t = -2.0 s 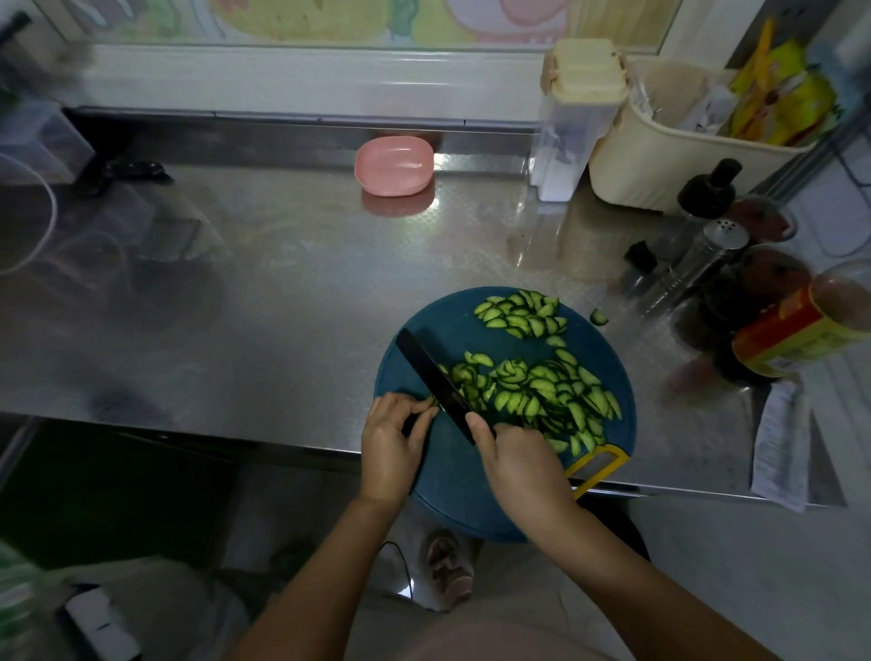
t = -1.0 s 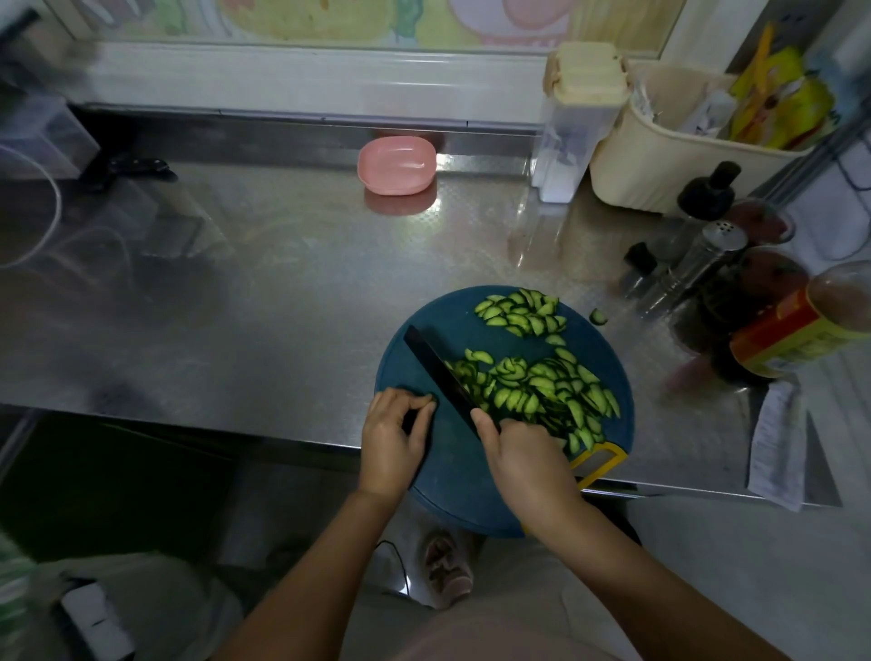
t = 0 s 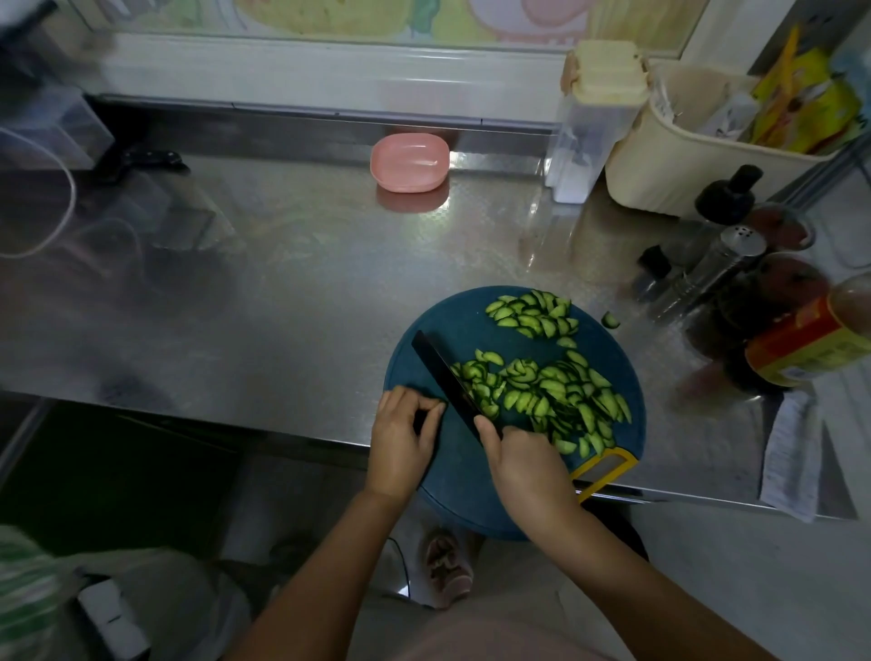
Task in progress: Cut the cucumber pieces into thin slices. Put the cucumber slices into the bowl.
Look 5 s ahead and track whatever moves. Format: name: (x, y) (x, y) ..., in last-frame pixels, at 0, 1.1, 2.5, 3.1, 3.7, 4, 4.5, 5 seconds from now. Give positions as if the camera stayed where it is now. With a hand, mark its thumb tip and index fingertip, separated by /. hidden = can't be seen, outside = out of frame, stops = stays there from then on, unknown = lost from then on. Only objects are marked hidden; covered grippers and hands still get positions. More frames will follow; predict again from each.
black kitchen knife: (460, 401) (465, 403) (598, 361) (670, 346) (636, 351) (615, 340) (604, 321) (567, 164)
round blue cutting board with yellow handle: (513, 409) (513, 409) (513, 409) (513, 409) (520, 407) (506, 402) (486, 396) (402, 260)
pile of cucumber slices: (547, 382) (547, 382) (561, 383) (551, 379) (540, 377) (533, 371) (517, 359) (418, 208)
left hand: (439, 402)/(434, 410) (435, 406)/(433, 412) (544, 386)/(518, 316) (475, 351)/(470, 344) (431, 370)/(405, 351) (422, 351)/(387, 347) (386, 325)/(390, 362) (279, 220)/(318, 250)
right hand: (477, 414)/(502, 461) (486, 412)/(523, 455) (663, 426)/(667, 393) (697, 380)/(735, 410) (640, 377)/(644, 390) (626, 371)/(629, 386) (611, 350)/(611, 358) (570, 198)/(573, 220)

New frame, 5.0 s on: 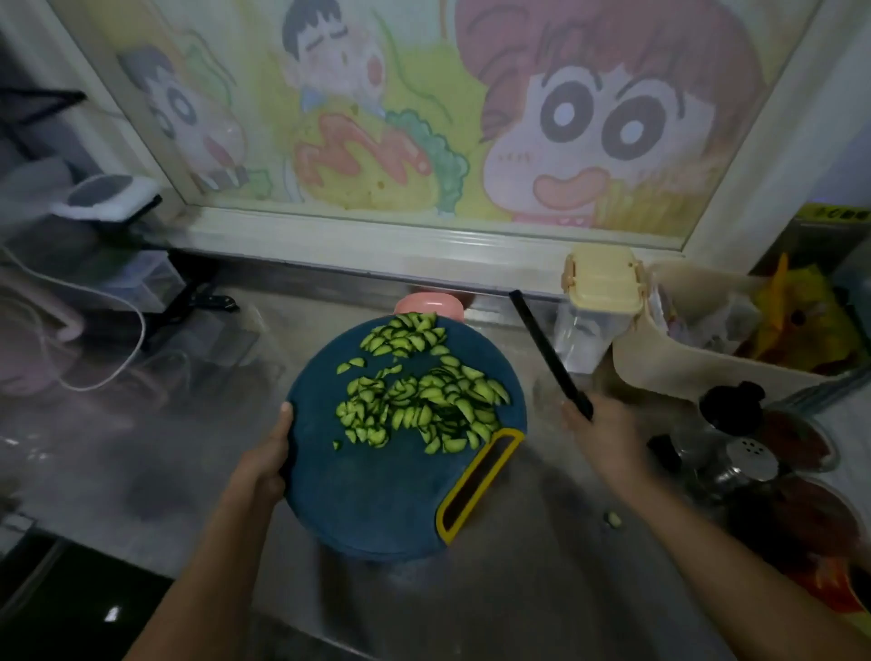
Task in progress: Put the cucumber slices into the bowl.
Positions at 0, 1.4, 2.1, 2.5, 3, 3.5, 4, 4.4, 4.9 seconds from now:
black kitchen knife: (559, 369) (537, 430) (638, 463) (542, 640) (568, 613) (594, 611) (637, 599) (558, 613) (613, 594)
round blue cutting board with yellow handle: (403, 433) (374, 429) (433, 526) (426, 523) (420, 517) (417, 515) stops
small pink bowl: (429, 308) (513, 461) (577, 542) stops
pile of cucumber slices: (419, 393) (396, 384) (471, 485) (461, 484) (456, 491) (449, 491) (454, 495) (454, 494) (454, 484)
left hand: (293, 400)/(326, 421) (275, 386)/(307, 403) (334, 454)/(355, 487) (323, 451)/(333, 486) (320, 443)/(334, 475) (322, 452)/(344, 473) (327, 450)/(348, 478) (324, 444)/(342, 472) (324, 447)/(344, 471)
right hand: (562, 402)/(565, 426) (549, 476)/(540, 478) (620, 509)/(619, 518) outside (606, 646)/outside (638, 647)/outside (683, 644)/outside (604, 658)/outside (649, 625)/(661, 658)

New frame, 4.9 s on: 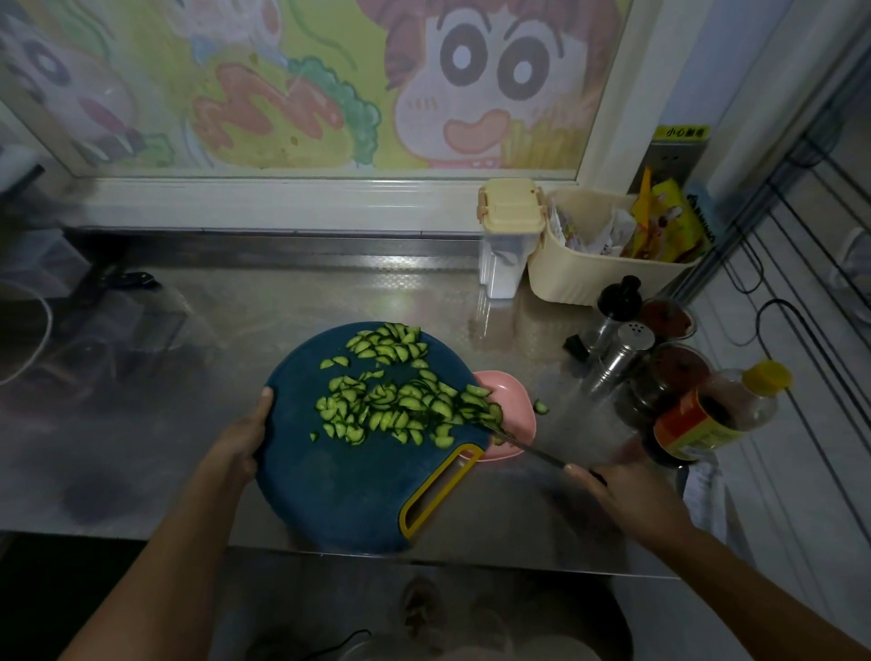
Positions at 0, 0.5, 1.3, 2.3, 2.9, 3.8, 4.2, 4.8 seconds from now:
black kitchen knife: (542, 457) (500, 488) (527, 470) (467, 506) (490, 498) (532, 476) (553, 470) (550, 469)
round blue cutting board with yellow handle: (372, 435) (371, 440) (372, 436) (373, 444) (385, 462) (373, 458) (365, 458) (340, 455)
pile of cucumber slices: (403, 399) (403, 406) (401, 405) (404, 407) (414, 425) (402, 418) (392, 420) (369, 412)
left hand: (276, 390)/(300, 412) (279, 387)/(299, 411) (278, 380)/(293, 410) (282, 383)/(302, 410) (294, 406)/(318, 426) (275, 403)/(295, 426) (274, 404)/(296, 424) (251, 402)/(274, 424)
right hand: (568, 469)/(581, 494) (529, 502)/(545, 518) (550, 482)/(563, 506) (503, 527)/(494, 505) (543, 544)/(532, 512) (556, 496)/(568, 512) (601, 513)/(598, 512) (560, 457)/(592, 507)

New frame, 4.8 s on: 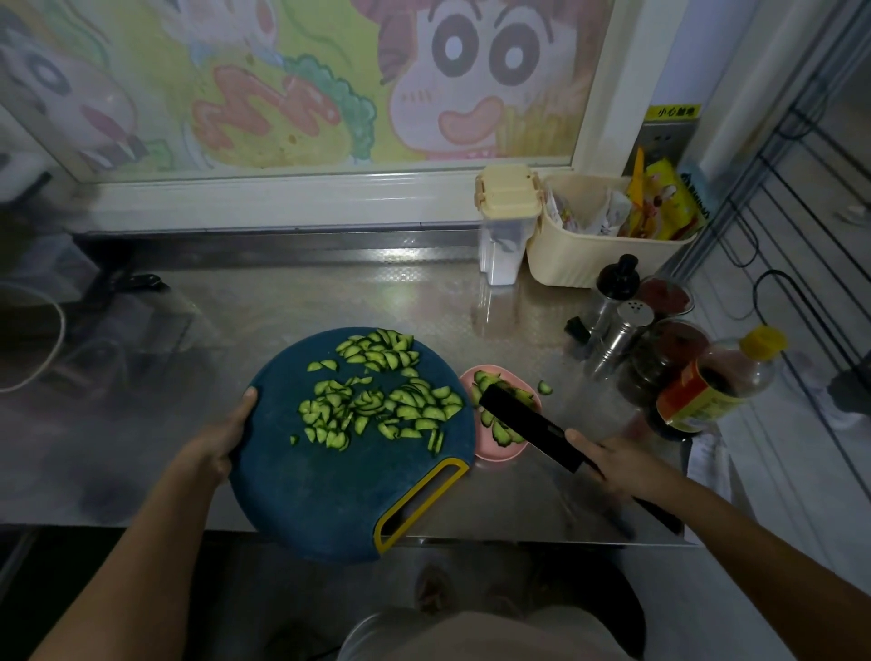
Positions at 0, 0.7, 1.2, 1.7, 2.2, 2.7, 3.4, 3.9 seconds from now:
black kitchen knife: (555, 443) (487, 464) (508, 458) (519, 454) (541, 445) (552, 432) (515, 462) (523, 455)
round blue cutting board with yellow handle: (351, 440) (374, 428) (394, 446) (386, 455) (371, 461) (334, 455) (382, 470) (377, 461)
pile of cucumber slices: (377, 398) (398, 386) (421, 398) (412, 404) (388, 408) (359, 401) (408, 414) (401, 408)
left hand: (263, 390)/(286, 412) (286, 379)/(309, 399) (305, 391)/(329, 411) (288, 404)/(316, 423) (274, 414)/(300, 435) (237, 401)/(260, 416) (296, 398)/(318, 422) (290, 388)/(308, 416)
right hand: (565, 431)/(598, 477) (531, 484)/(522, 476) (525, 471)/(549, 485) (531, 463)/(558, 473) (563, 458)/(578, 467) (596, 461)/(589, 457) (537, 478)/(551, 477) (542, 462)/(567, 494)

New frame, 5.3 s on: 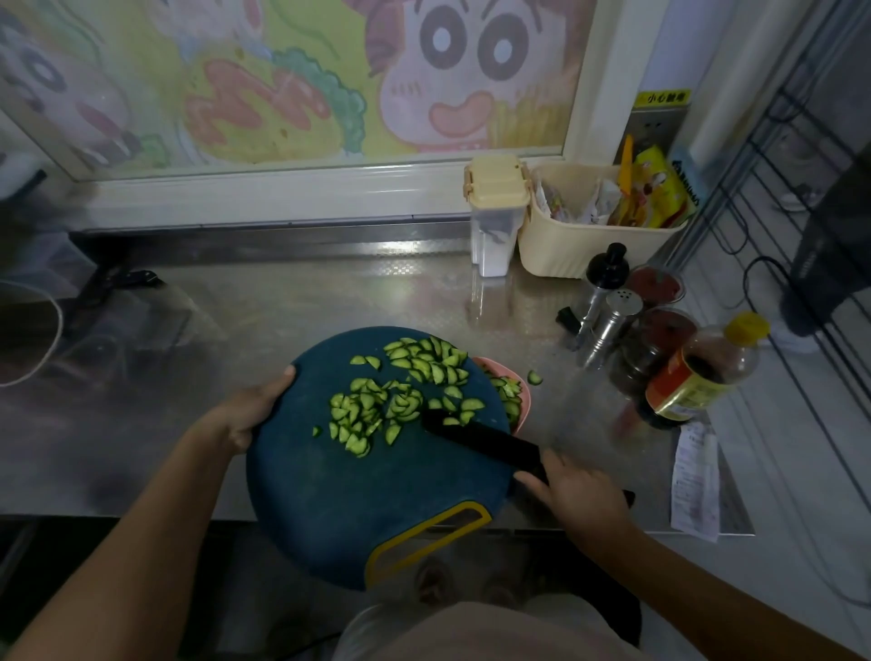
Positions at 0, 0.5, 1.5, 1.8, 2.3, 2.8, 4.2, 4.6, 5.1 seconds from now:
black kitchen knife: (504, 447) (531, 434) (566, 468) (586, 484) (517, 449) (506, 472) (508, 445) (553, 464) (470, 440)
round blue cutting board with yellow handle: (378, 452) (372, 461) (350, 476) (351, 475) (370, 475) (390, 495) (333, 501) (337, 489) (382, 492)
pile of cucumber slices: (399, 397) (388, 400) (363, 415) (365, 415) (388, 412) (408, 432) (344, 444) (346, 435) (388, 436)
left hand: (297, 370)/(319, 396) (296, 377)/(312, 404) (271, 392)/(291, 422) (271, 392)/(288, 420) (297, 381)/(313, 410) (330, 388)/(342, 417) (264, 405)/(279, 436) (266, 396)/(285, 422) (318, 386)/(334, 414)
right hand: (517, 455)/(547, 477) (541, 445)/(570, 474) (577, 451)/(605, 498) (599, 470)/(629, 521) (549, 453)/(582, 499) (533, 509)/(541, 503) (532, 454)/(552, 491) (566, 450)/(592, 493) (488, 463)/(510, 480)

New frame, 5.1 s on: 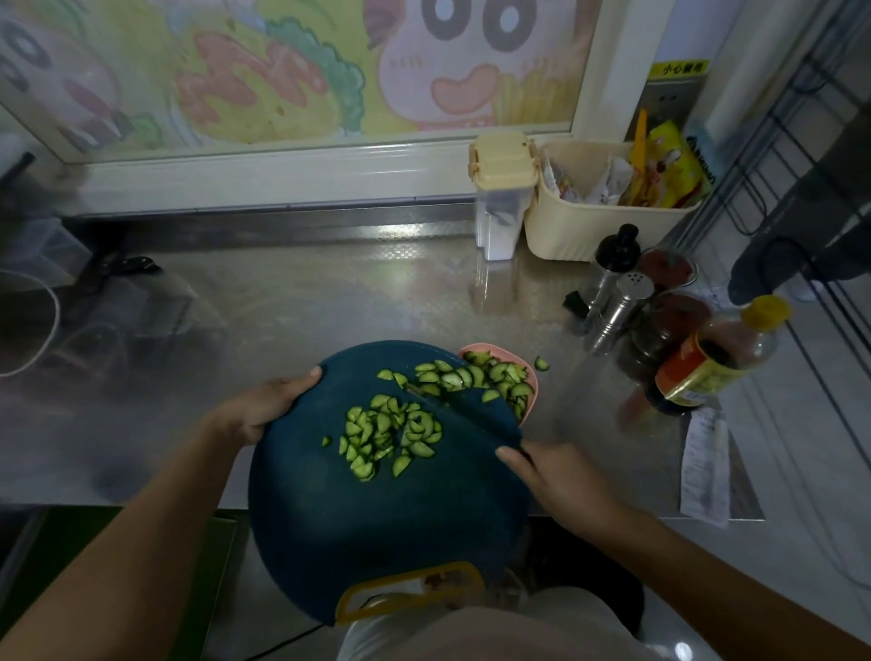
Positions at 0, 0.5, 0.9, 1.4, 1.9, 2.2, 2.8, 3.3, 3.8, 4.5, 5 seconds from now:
black kitchen knife: (479, 428) (455, 442) (471, 453) (482, 448) (490, 446) (499, 444) (526, 448) (577, 479) (529, 422) (525, 422) (428, 438)
round blue cutting board with yellow handle: (389, 480) (396, 500) (389, 501) (384, 494) (367, 478) (362, 475) (351, 468) (354, 481) (385, 487) (365, 489) (394, 434)
pile of cucumber slices: (395, 424) (405, 446) (395, 454) (394, 447) (371, 435) (366, 431) (352, 424) (357, 438) (390, 440) (370, 441) (396, 388)
left hand: (322, 374)/(339, 402) (339, 386)/(353, 416) (333, 392)/(343, 418) (334, 382)/(346, 410) (309, 374)/(323, 402) (302, 371)/(316, 398) (289, 362)/(305, 391) (296, 375)/(312, 400) (335, 371)/(345, 400) (316, 373)/(331, 400) (324, 327)/(338, 359)
right hand: (498, 451)/(519, 467) (476, 449)/(506, 493) (480, 464)/(504, 507) (484, 465)/(511, 505) (495, 466)/(522, 503) (520, 477)/(530, 505) (537, 432)/(554, 492) (590, 466)/(616, 521) (555, 436)/(569, 481) (541, 437)/(552, 481) (456, 437)/(484, 494)

